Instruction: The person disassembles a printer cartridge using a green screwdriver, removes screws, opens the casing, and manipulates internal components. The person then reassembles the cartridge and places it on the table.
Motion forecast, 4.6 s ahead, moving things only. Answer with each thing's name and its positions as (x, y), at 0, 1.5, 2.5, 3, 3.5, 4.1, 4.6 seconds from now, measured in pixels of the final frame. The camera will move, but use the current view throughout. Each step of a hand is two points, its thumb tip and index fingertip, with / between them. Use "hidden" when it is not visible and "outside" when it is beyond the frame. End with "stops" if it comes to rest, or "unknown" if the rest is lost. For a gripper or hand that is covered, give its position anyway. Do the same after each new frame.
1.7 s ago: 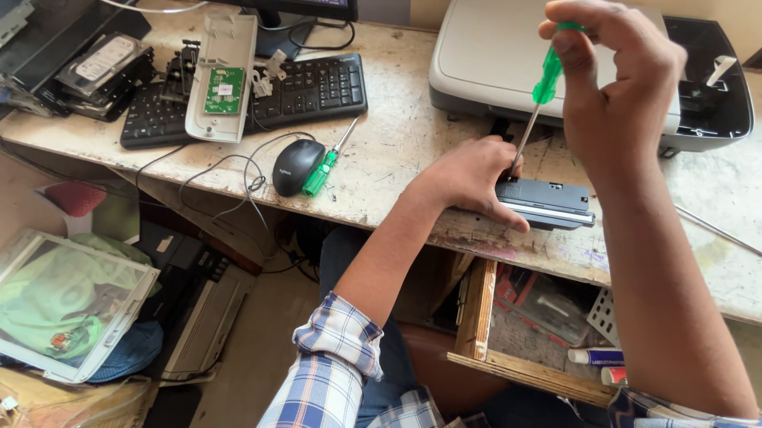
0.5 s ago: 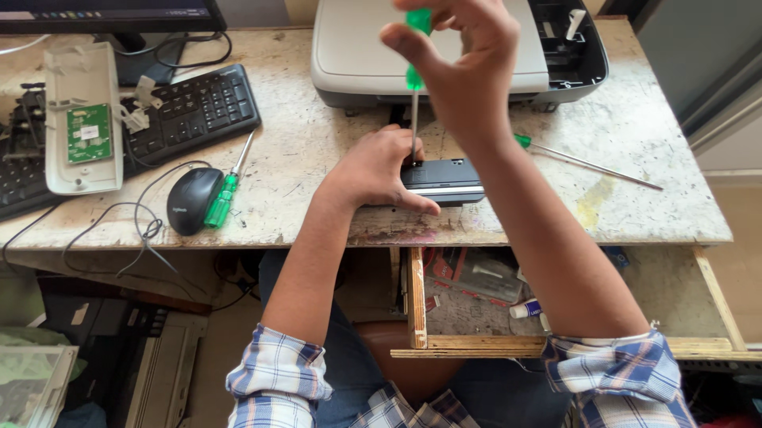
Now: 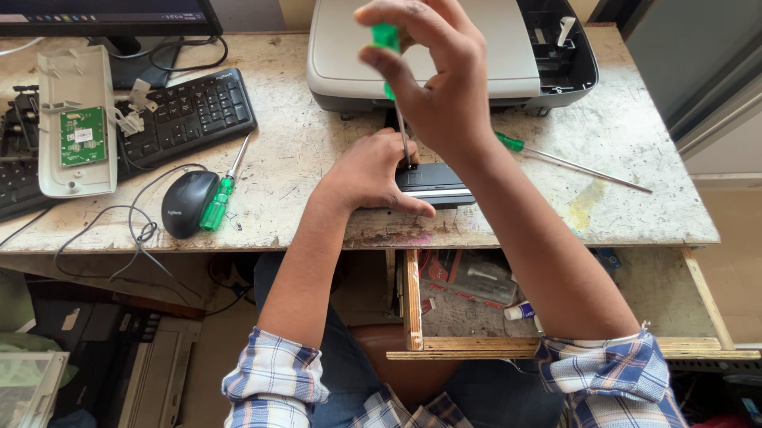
black printer cartridge assembly: (419, 187) (424, 184) (423, 184) (428, 176) (421, 165) (425, 145) (422, 157)
green screwdriver with thick handle: (394, 101) (397, 96) (408, 98) (471, 45) (566, 60) (518, 90) (515, 90)
left hand: (430, 224)/(410, 167) (427, 222)/(407, 167) (427, 220)/(406, 166) (431, 211)/(413, 159) (421, 206)/(422, 143) (423, 188)/(424, 122) (419, 188)/(423, 128)
right hand: (362, 50)/(363, 17) (378, 49)/(373, 9) (384, 57)/(389, 14) outside (499, 72)/(498, 33) (469, 159)/(479, 87) (477, 150)/(487, 94)

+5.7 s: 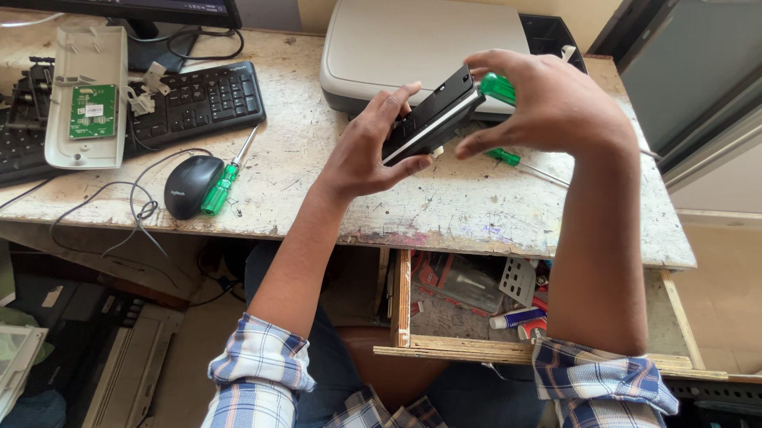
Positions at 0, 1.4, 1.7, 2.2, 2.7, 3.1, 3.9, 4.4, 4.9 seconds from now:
black printer cartridge assembly: (426, 121) (447, 164) (436, 184) (430, 189) (437, 188) (443, 184) stops
green screwdriver with thick handle: (510, 94) (488, 121) (470, 142) (462, 153) (493, 89) (542, 92) (468, 116) (462, 115) (460, 116)
left hand: (439, 166)/(417, 83) (351, 108)/(372, 59) (332, 99)/(355, 67) (338, 97)/(362, 75) (411, 125)/(408, 131) (424, 214)/(429, 143) (417, 211)/(426, 151) stops
right hand: (460, 160)/(476, 57) (416, 173)/(417, 110) (410, 202)/(398, 141) (405, 213)/(402, 160) (461, 93)/(479, 62) (517, 37)/(530, 19) (450, 65)/(469, 58) (442, 67)/(462, 59) (441, 67)/(460, 58)

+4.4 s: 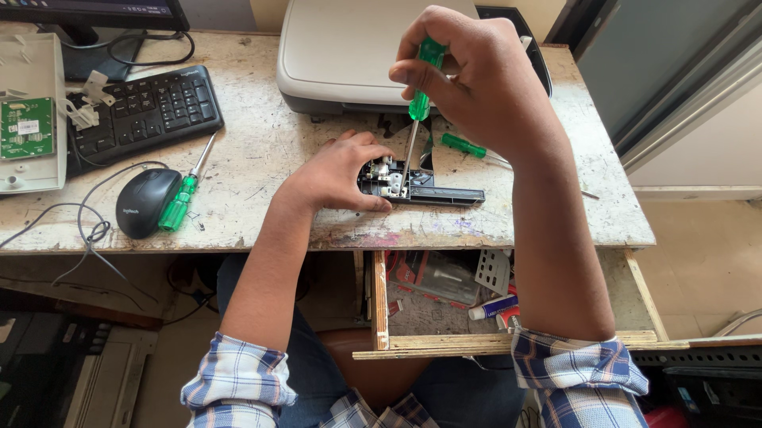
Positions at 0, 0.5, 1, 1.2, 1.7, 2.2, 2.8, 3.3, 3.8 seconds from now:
green screwdriver with thick handle: (417, 119) (415, 120) (414, 120) (414, 121) (412, 122) (414, 121) (413, 125) (422, 123) (403, 142)
right hand: (392, 71)/(412, 62) (392, 71)/(410, 61) (390, 72)/(408, 62) (390, 72)/(408, 62) (390, 72)/(406, 65) (394, 77)/(406, 31) (407, 76)/(409, 45) (426, 72)/(422, 58) (437, 40)/(410, 63)

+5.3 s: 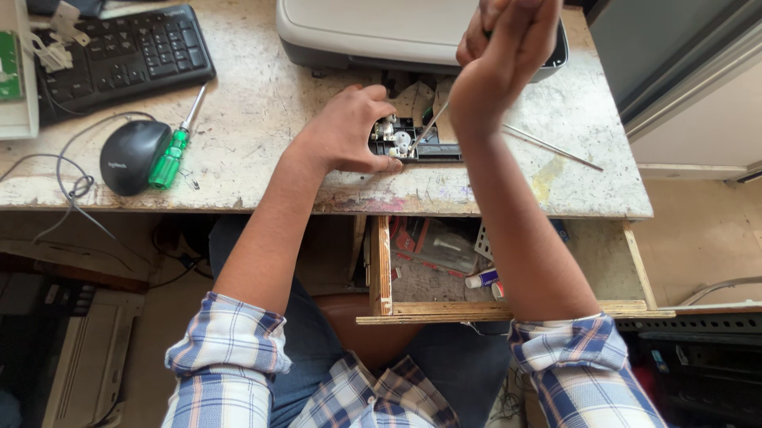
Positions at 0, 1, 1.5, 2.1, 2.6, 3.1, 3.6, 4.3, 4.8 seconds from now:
green screwdriver with thick handle: (448, 102) (425, 98) (484, 62) (603, 98) (526, 146) (506, 146) stops
green screwdriver with long thin shaft: (519, 133) (519, 133) (519, 133) (519, 133) (519, 133) (516, 122) (531, 15) (465, 39) (461, 42)
right hand: outside/(499, 15) (468, 24)/(446, 57) outside/(534, 13) (618, 18)/(597, 45) (455, 119)/(463, 115) (481, 112)/(481, 95) outside (467, 5)/(464, 9) (471, 2)/(468, 6)

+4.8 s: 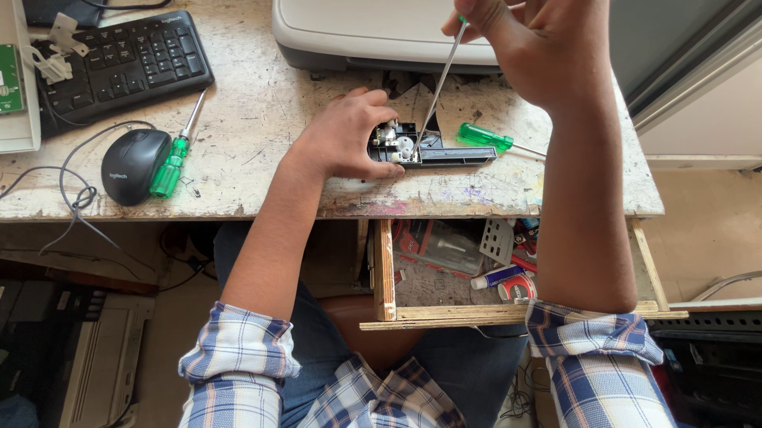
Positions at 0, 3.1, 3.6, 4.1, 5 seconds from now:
green screwdriver with long thin shaft: (457, 40) hidden hidden (552, 39) (517, 104)

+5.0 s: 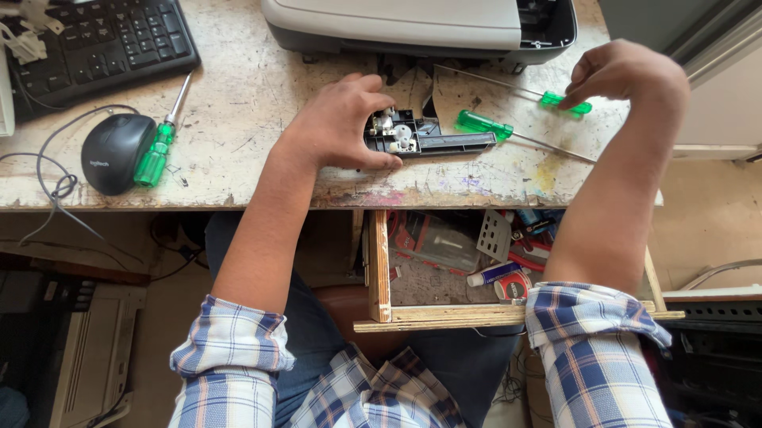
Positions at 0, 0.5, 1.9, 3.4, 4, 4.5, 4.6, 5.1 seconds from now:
black printer cartridge assembly: (420, 136) (415, 132) (410, 133) (406, 143) (480, 82) (432, 114) (430, 115) (417, 134)
left hand: (396, 168)/(390, 105) (389, 167)/(384, 108) (388, 171)/(381, 100) (354, 44)/(339, 70) (364, 95)/(358, 65) (395, 137)/(369, 105) (398, 128)/(371, 100) (386, 127)/(365, 100)
right hand: (566, 105)/(579, 84) (666, 363)/(628, 368) (455, 105)/(459, 59) (392, 172)/(386, 100) (474, 127)/(522, 19) (426, 157)/(459, 77) (425, 162)/(455, 81) (447, 165)/(453, 81)

